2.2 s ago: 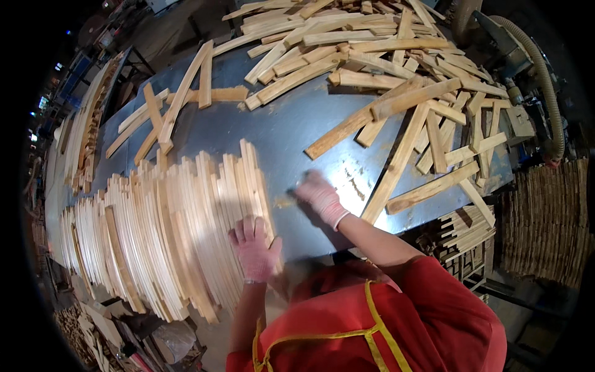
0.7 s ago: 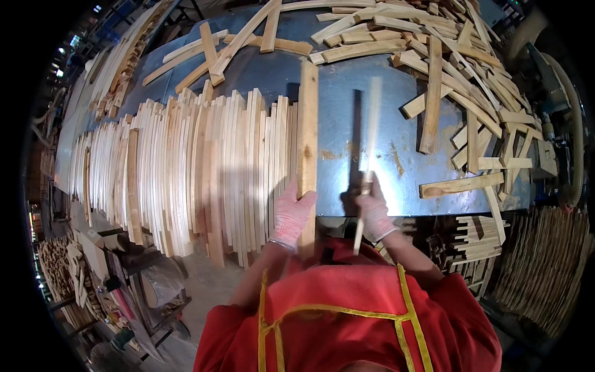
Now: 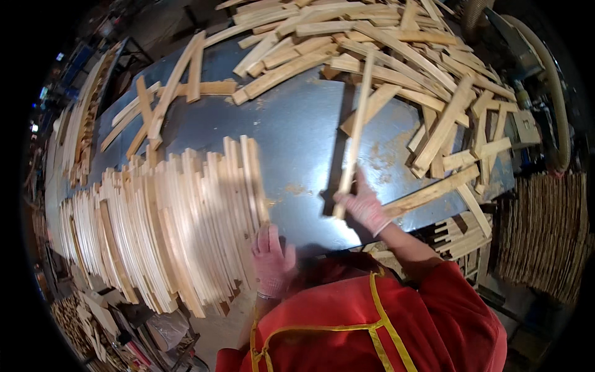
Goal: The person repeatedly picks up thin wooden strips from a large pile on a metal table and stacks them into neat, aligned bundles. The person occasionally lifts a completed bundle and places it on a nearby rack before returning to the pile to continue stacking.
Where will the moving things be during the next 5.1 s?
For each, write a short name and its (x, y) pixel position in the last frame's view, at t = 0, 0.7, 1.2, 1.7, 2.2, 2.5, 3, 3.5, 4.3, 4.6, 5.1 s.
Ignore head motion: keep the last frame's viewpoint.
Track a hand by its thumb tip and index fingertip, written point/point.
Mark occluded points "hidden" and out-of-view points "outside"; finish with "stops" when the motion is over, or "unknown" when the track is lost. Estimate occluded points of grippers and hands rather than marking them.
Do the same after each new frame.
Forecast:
tan wooden strip: (356, 133) (272, 194) hidden hidden hidden hidden hidden hidden hidden hidden hidden
thin wooden strip: (444, 123) (359, 162) (269, 219) hidden hidden hidden hidden hidden hidden hidden hidden
bundle of pale wooden strips: (223, 219) (223, 219) (223, 219) (248, 220) (256, 209) (255, 202) (203, 160) (242, 219) (236, 215) stops
wide brown wooden strip: hidden hidden hidden hidden hidden hidden hidden hidden (284, 207) (275, 223) (237, 232)
left hand: (290, 248)/(271, 226) (312, 249)/(294, 232) (236, 296)/(223, 294) (271, 302)/(264, 292) (230, 216)/(212, 216) (225, 210)/(210, 201) (175, 219)/(152, 197) (202, 250)/(198, 235) (301, 284)/(287, 259) (294, 291)/(281, 267) (276, 242)/(272, 226)
right hand: (335, 196)/(356, 165) (365, 198)/(370, 172) (287, 221)/(293, 200) (290, 189)/(301, 169) (275, 177)/(291, 158) (281, 165)/(289, 148) (270, 155)/(284, 110) (311, 220)/(300, 201) (320, 260)/(325, 235) (309, 269)/(311, 246) (322, 256)/(334, 230)

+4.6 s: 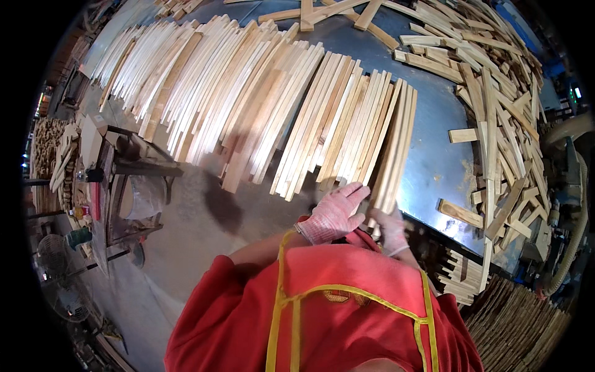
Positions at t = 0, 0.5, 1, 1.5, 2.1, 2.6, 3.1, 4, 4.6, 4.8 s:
wide brown wooden strip: (392, 149) (395, 124) (330, 117) (217, 73) (190, 78) (171, 71) (165, 82) stops
tan wooden strip: hidden hidden hidden hidden hidden hidden hidden (365, 103) (318, 108) (286, 99)
left hand: (361, 217)/(365, 189) (390, 161)/(384, 151) (321, 152)/(310, 132) (205, 111)/(198, 109) (176, 105)/(163, 92) (161, 101)/(154, 83) (297, 157)/(303, 137) (348, 139)/(340, 107) (262, 134)/(259, 111) (248, 123)/(246, 101)
right hand: (371, 212)/(379, 196) (394, 206)/(406, 195) (375, 184)/(371, 176) (411, 145)/(418, 139) (360, 161)/(376, 153) (357, 159)/(370, 153) (371, 76)/(374, 67) (385, 88)/(395, 68) (309, 127)/(325, 106) (271, 126)/(293, 105)

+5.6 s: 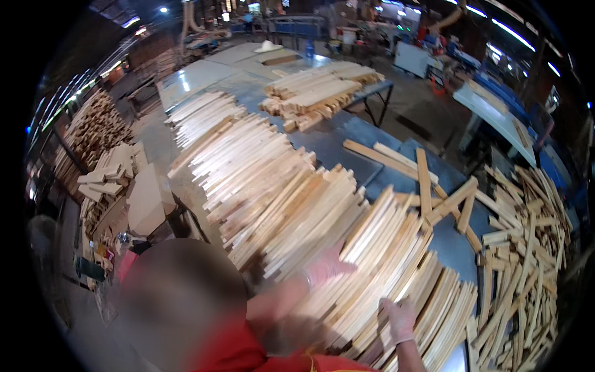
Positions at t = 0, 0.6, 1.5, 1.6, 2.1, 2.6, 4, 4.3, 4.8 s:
bundle of uneven wooden strips: (367, 274) (391, 224) hidden hidden hidden hidden hidden hidden hidden
left hand: (357, 268)/(346, 238) (353, 258)/(355, 242) outside unknown
right hand: (384, 301)/(398, 298) (403, 301)/(434, 284) unknown

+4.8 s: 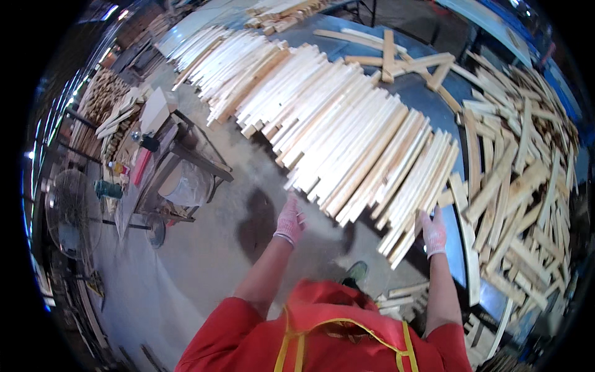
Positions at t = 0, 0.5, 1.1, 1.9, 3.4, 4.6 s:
bundle of pale wooden strips: (395, 177) (394, 163) (392, 159) (256, 61) (232, 61) (232, 61)
long wooden strip: (421, 63) (421, 63) (421, 63) (421, 63) (421, 63) (407, 109)
flat tan wooden strip: (389, 54) (389, 54) (389, 54) (389, 54) (389, 54) (401, 112)
left hand: (294, 195)/(298, 204) (331, 206)/(325, 202) (359, 180)/(346, 154) (230, 90)/(224, 82) (259, 132)/(249, 120) (358, 145)/(358, 118)
right hand: (422, 213)/(437, 207) (439, 207)/(442, 208) (440, 201)/(441, 203) (301, 49)/(310, 52) (326, 131)/(357, 133) (382, 174)/(396, 167)

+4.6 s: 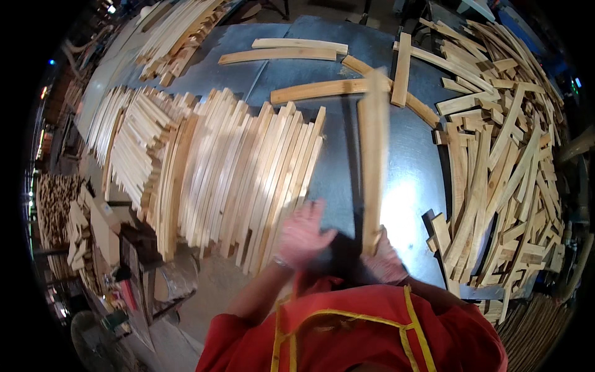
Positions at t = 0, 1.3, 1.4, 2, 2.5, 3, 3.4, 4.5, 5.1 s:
short wooden strip: (402, 70) (393, 74) (382, 71) (415, 123) (413, 182) hidden hidden hidden hidden
orange-tan wooden strip: (321, 89) (279, 56) (272, 60) (304, 49) (345, 166) hidden hidden hidden hidden
long tan wooden strip: (277, 54) (277, 54) (277, 54) (309, 52) (354, 175) hidden hidden hidden hidden
whitish wooden strip: (300, 44) (300, 44) (300, 44) (328, 92) (362, 163) hidden hidden hidden hidden
brown wooden strip: (395, 90) (395, 90) (395, 90) (409, 116) (401, 194) hidden hidden hidden hidden
bundle of tan wooden strips: (265, 186) (265, 186) (265, 186) (265, 186) (265, 186) (289, 202) (291, 194) (328, 117) (252, 46)
left hand: (330, 232)/(319, 199) (270, 63)/(276, 53) (264, 63)/(271, 53) (291, 57)/(295, 42) (347, 208)/(343, 181) (261, 254)/(234, 242) (200, 232)/(208, 231) (283, 130)/(260, 122) (212, 63)/(211, 62)
right hand: (365, 249)/(377, 228) (399, 105)/(408, 82) (401, 110)/(408, 85) (418, 134)/(409, 130) (405, 210)/(400, 191) (326, 248)/(336, 224) (325, 240)/(342, 221) (384, 157)/(392, 151) (268, 52)/(280, 50)

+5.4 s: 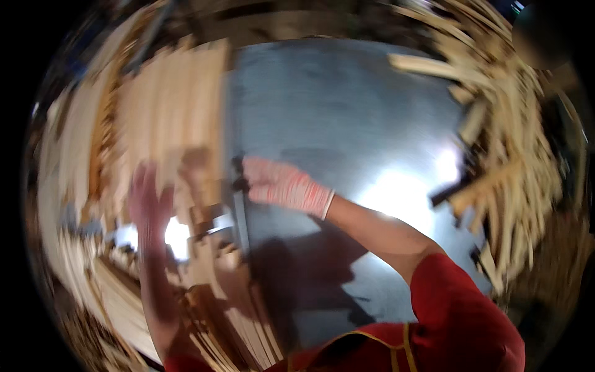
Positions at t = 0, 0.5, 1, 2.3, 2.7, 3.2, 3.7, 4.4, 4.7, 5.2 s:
flat pale wooden strip: hidden (492, 267) (475, 272) (309, 319) (253, 326) (262, 332) (262, 332) hidden hidden hidden
orange-brown wooden strip: (483, 186) (483, 186) (457, 189) (277, 295) (277, 295) (277, 295) (277, 295) hidden hidden hidden
left hand: (164, 186)/(152, 164) (350, 330)/(342, 306) (427, 251)/(414, 235) (258, 369)/(222, 364) (271, 362)/(233, 351) (265, 354)/(232, 346) (249, 361)/(228, 355) (355, 332)/(352, 318) (405, 338)/(401, 322) (404, 317)/(386, 295)
right hand: (253, 195)/(248, 164) (476, 260)/(490, 241) (470, 260)/(485, 233) (307, 326)/(311, 315) (268, 358)/(271, 335) (369, 316)/(363, 297) (432, 305)/(436, 291) (490, 240)/(505, 221) (484, 243)/(495, 224) (385, 326)/(391, 295)

